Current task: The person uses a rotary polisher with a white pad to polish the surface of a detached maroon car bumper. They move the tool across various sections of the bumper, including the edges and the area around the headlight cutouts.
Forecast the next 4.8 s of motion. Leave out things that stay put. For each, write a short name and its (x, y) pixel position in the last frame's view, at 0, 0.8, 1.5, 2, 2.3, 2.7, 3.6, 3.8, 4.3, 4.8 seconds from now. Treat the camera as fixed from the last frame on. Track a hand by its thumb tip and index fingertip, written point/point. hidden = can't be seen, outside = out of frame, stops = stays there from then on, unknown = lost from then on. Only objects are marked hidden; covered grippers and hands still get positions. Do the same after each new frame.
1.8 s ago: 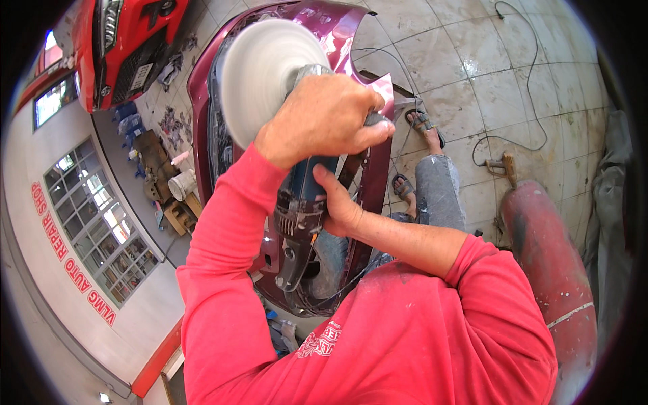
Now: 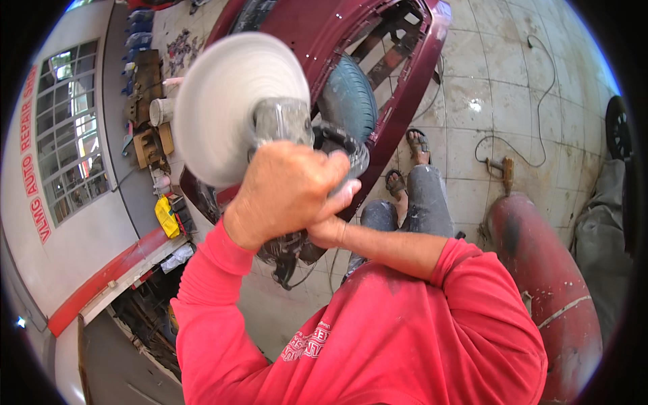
rotary polisher with white pad: (278, 137) (258, 199) (257, 224) (361, 265) (395, 252) (431, 202) (475, 82) (477, 70) (423, 181) (369, 252)
left hand: (348, 188)/(325, 175) (311, 249)/(298, 239) (295, 281)/(283, 267) (394, 298)/(382, 290) (427, 275)/(413, 275) (448, 202)/(443, 212) (508, 63)/(495, 62) (508, 49)/(495, 49) (456, 155)/(439, 153) (391, 237)/(378, 235)
right hand: (281, 213)/(271, 205) (266, 253)/(258, 237) (287, 270)/(285, 237) (404, 285)/(404, 244) (442, 260)/(432, 221) (470, 148)/(454, 121) outside/(415, 6) outside/(415, 6) outside outside

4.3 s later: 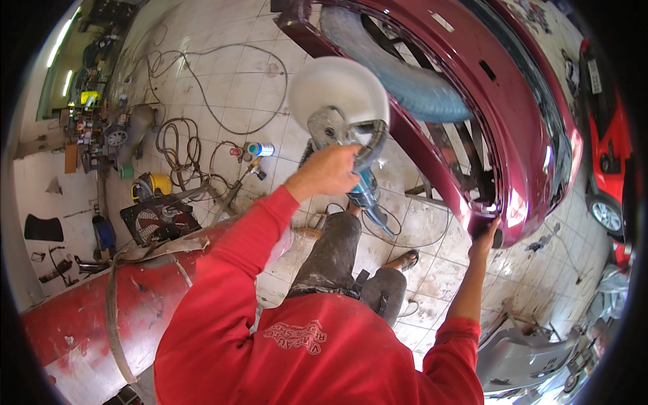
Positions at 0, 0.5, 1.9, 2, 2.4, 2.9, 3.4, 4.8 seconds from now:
rotary polisher with white pad: (335, 137) (272, 76) (397, 225) (395, 229) (423, 248) (454, 258) (467, 257) (403, 241)
left hand: (353, 174)/(357, 158) (284, 98)/(287, 86) (406, 287)/(414, 267) (402, 287)/(411, 269) (429, 298)/(442, 283) (473, 304)/(484, 282) (486, 305)/(491, 282) (428, 299)/(441, 273)
right hand: (500, 221)/(489, 214) (506, 229)/(493, 221) (380, 258)/(402, 227) (381, 262)/(401, 232) (411, 280)/(424, 251) (444, 293)/(447, 271) (454, 291)/(458, 274) (391, 265)/(395, 242)

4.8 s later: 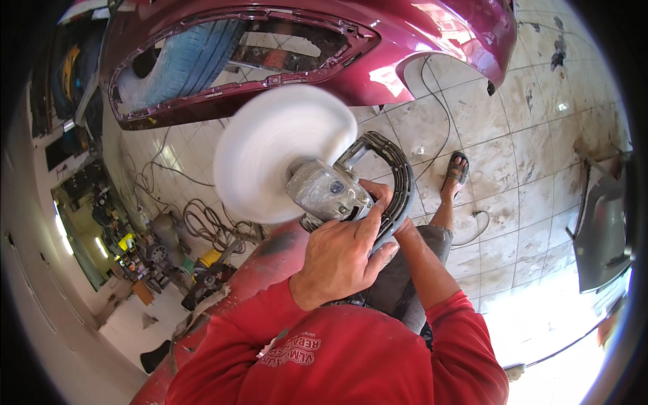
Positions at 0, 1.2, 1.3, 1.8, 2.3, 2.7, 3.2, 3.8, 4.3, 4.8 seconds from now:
rotary polisher with white pad: (322, 187) (359, 168) (355, 168) (374, 159) (386, 160) (355, 171) (375, 157) (336, 173) (303, 179) (375, 166)
left hand: (394, 245)/(384, 198) (425, 226)/(439, 183) (421, 228)/(437, 184) (427, 223)/(446, 179) (433, 222)/(451, 180) (406, 231)/(433, 181) (410, 221)/(433, 183) (367, 231)/(391, 199) (346, 234)/(361, 192) (413, 229)/(437, 183)
right hand: (355, 215)/(349, 185) (374, 202)/(370, 169) (368, 201)/(365, 168) (389, 192)/(380, 164) (401, 184)/(395, 170) (381, 201)/(366, 170) (393, 187)/(389, 164) (361, 210)/(354, 169) (333, 208)/(332, 168) (407, 200)/(385, 174)

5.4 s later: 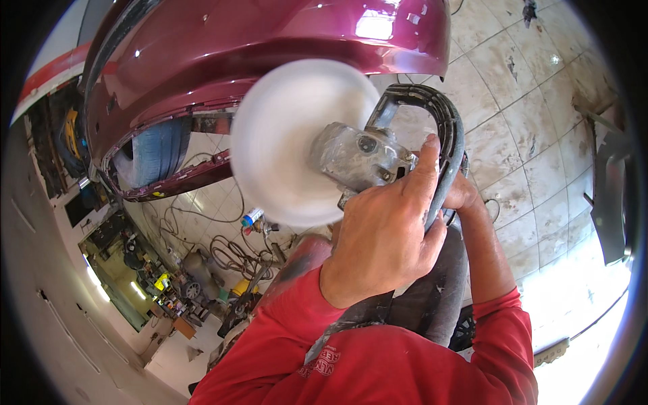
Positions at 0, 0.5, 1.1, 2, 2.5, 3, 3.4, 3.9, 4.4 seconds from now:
rotary polisher with white pad: (352, 157) (339, 157) (349, 149) (326, 208) (356, 178) (348, 184) (336, 208) (310, 215) (337, 200)
left hand: (432, 213)/(430, 133) (430, 208)/(418, 126) (442, 205)/(424, 124) (396, 253)/(386, 186) (417, 238)/(410, 169) (407, 244)/(403, 172) (389, 259)/(390, 204) (348, 267)/(354, 229) (337, 267)/(345, 236)
right hand: (400, 180)/(396, 165) (389, 181)/(384, 165) (404, 188)/(397, 172) (375, 233)/(367, 196) (403, 204)/(396, 171) (392, 208)/(386, 178) (372, 221)/(362, 206) (339, 239)/(334, 205) (364, 232)/(374, 200)

